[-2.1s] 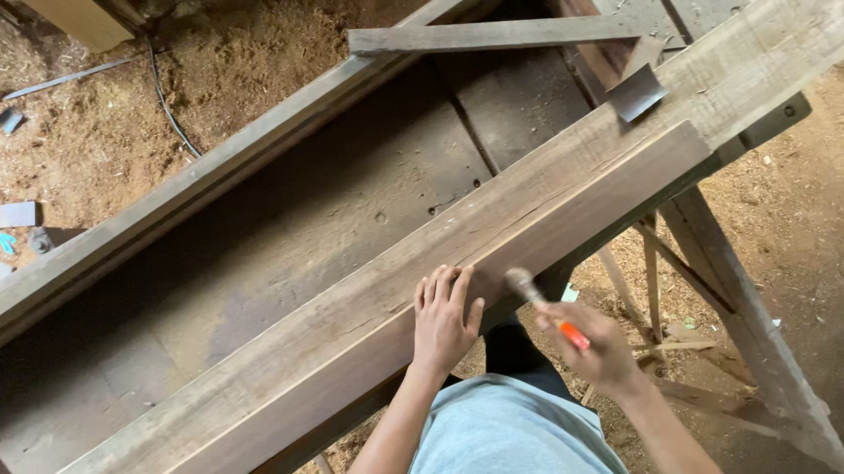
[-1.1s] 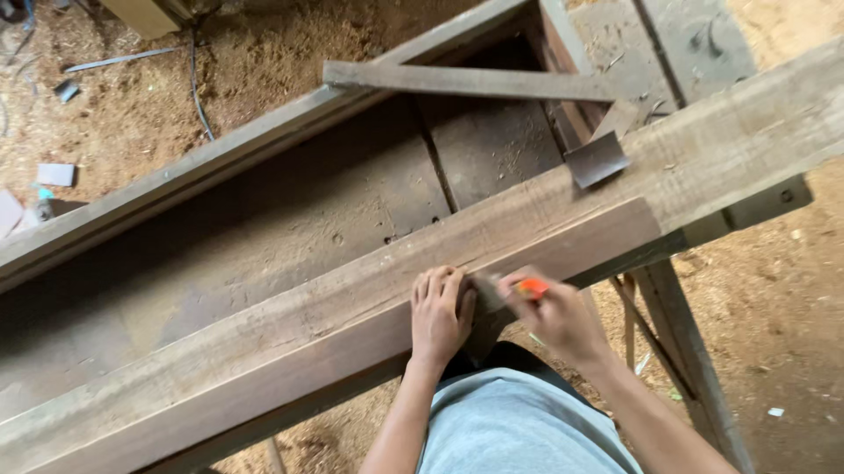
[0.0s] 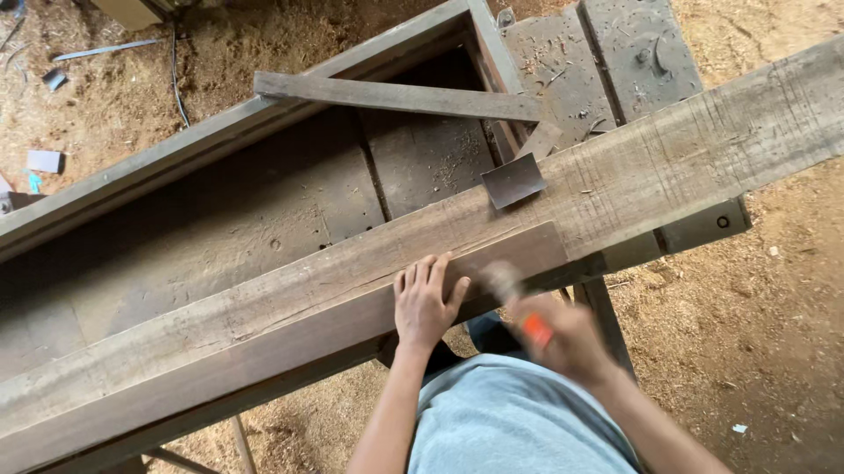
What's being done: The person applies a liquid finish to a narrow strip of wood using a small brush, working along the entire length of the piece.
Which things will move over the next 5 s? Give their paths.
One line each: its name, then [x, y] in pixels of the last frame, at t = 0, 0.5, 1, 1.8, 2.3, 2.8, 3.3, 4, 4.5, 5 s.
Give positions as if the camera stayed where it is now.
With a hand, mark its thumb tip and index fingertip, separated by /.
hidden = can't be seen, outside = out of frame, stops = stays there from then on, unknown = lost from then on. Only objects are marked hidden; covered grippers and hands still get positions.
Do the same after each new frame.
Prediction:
small paintbrush with orange handle: [520, 307] [541, 281] [516, 284] [503, 277] [516, 301] [531, 283] [594, 256] [579, 265] [506, 285] [465, 301]
narrow reddish wooden strip with slotted ends: [268, 362] [259, 356] [267, 355] [253, 337] [267, 368] [259, 358] [263, 357] [262, 355] [260, 357] [252, 361]
left hand: [466, 280]/[444, 254] [445, 317]/[400, 268] [351, 360]/[320, 301] [360, 322]/[320, 286] [339, 348]/[351, 317] [401, 329]/[374, 286] [446, 288]/[439, 278] [415, 287]/[412, 283] [390, 307]/[384, 295] [364, 330]/[364, 304]
right hand: [544, 291]/[530, 295] [540, 280]/[537, 285] [472, 313]/[466, 247] [456, 283]/[451, 237] [502, 294]/[508, 276] [524, 281]/[534, 302] [591, 250]/[594, 265] [558, 264]/[564, 260] [514, 314]/[509, 291] [460, 306]/[476, 310]

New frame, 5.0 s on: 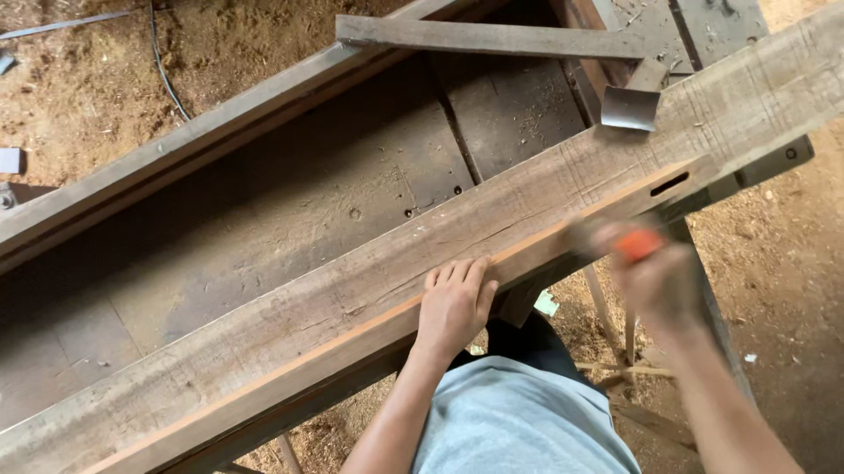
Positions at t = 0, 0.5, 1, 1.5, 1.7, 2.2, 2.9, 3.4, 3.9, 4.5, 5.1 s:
small paintbrush with orange handle: [613, 240] [579, 295] [506, 333] [500, 326] [463, 346] [466, 337] [402, 339] [481, 318] [556, 277] [497, 298] [391, 346]
narrow reddish wooden strip with slotted ends: [373, 334] [364, 338] [375, 331] [369, 330] [357, 335] [339, 348] [336, 348] [351, 342] [355, 340] [363, 336] [370, 330]
left hand: [494, 286]/[487, 260] [470, 307]/[459, 272] [443, 310]/[427, 289] [385, 315]/[379, 305] [372, 323]/[365, 317] [353, 334]/[352, 329] [351, 334]/[351, 333] [344, 331]/[346, 329] [392, 330]/[379, 313] [369, 329]/[368, 322] [306, 347]/[303, 342]
right hand: [618, 242]/[619, 249] [572, 298]/[563, 304] [521, 347]/[518, 334] [500, 332]/[499, 329] [471, 349]/[476, 346] [458, 341]/[461, 334] [416, 339]/[420, 327] [467, 317]/[466, 305] [538, 277]/[540, 281] [496, 296]/[493, 292] [390, 341]/[395, 336]

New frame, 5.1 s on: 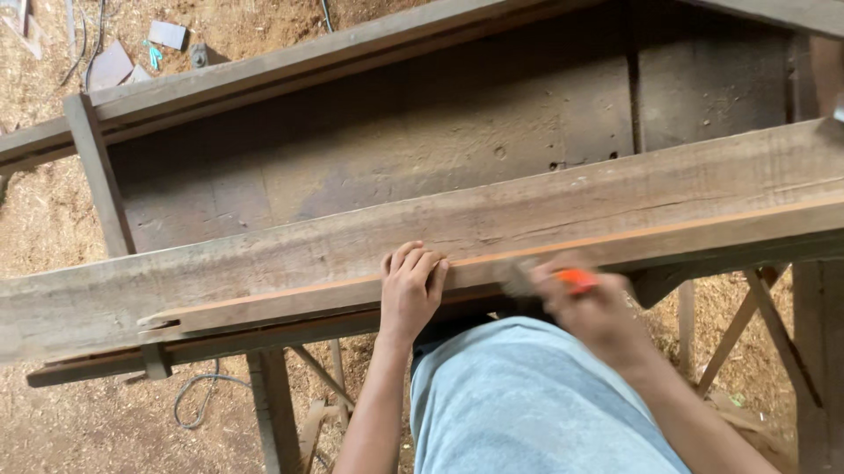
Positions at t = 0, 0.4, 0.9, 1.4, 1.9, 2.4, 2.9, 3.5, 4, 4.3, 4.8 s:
small paintbrush with orange handle: [550, 279] [482, 290] [433, 295] [402, 291] [202, 306] [209, 298] [275, 315] [383, 338] [414, 333] [392, 347] [474, 328]
narrow reddish wooden strip with slotted ends: [508, 265] [486, 271] [475, 272] [444, 281] [345, 293] [290, 302] [383, 289] [446, 284] [499, 267] [508, 268] [494, 276]
left hand: [443, 262]/[439, 257] [425, 273]/[425, 269] [386, 280]/[385, 272] [314, 292]/[310, 274] [157, 312]/[169, 291] [128, 319]/[170, 293] [230, 297]/[239, 288] [311, 322]/[308, 286] [331, 307]/[330, 272] [325, 310]/[326, 274] [334, 317]/[331, 283]
right hand: [554, 273]/[553, 272] [485, 293]/[494, 289] [440, 292]/[447, 294] [384, 287]/[389, 288] [211, 300]/[217, 304] [192, 298]/[200, 306] [274, 314]/[286, 307] [372, 342]/[383, 337] [410, 338]/[415, 335] [401, 359]/[412, 352] [457, 338]/[462, 329]

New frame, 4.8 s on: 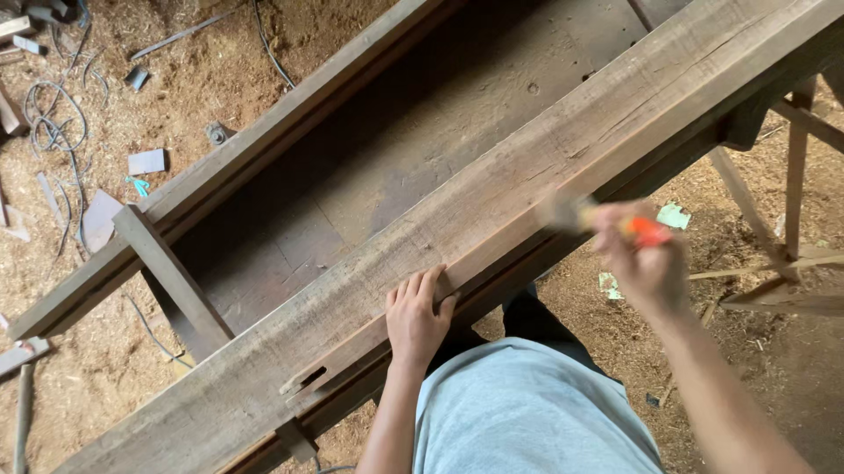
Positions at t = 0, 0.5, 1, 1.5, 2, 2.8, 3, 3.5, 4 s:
small paintbrush with orange handle: [607, 221] [630, 211] [745, 104] [683, 148] [756, 84] outside [822, 55] outside outside
narrow reddish wooden strip with slotted ends: [591, 178] [605, 166] [584, 158] [604, 170] [584, 181] [613, 170] [626, 164] [615, 166] [670, 127]
left hand: [454, 297]/[438, 266] [551, 244]/[531, 194] [532, 225]/[502, 197] [574, 227]/[543, 183] [627, 179]/[618, 145] [615, 200]/[627, 142] [614, 194]/[625, 138] [615, 191]/[611, 148] [843, 68]/[807, 11]
right hand: [599, 234]/[591, 234] [638, 209]/[628, 208] [719, 126]/[702, 141] [736, 128]/[703, 141] [751, 83]/[740, 102] outside outside/[832, 50] outside outside

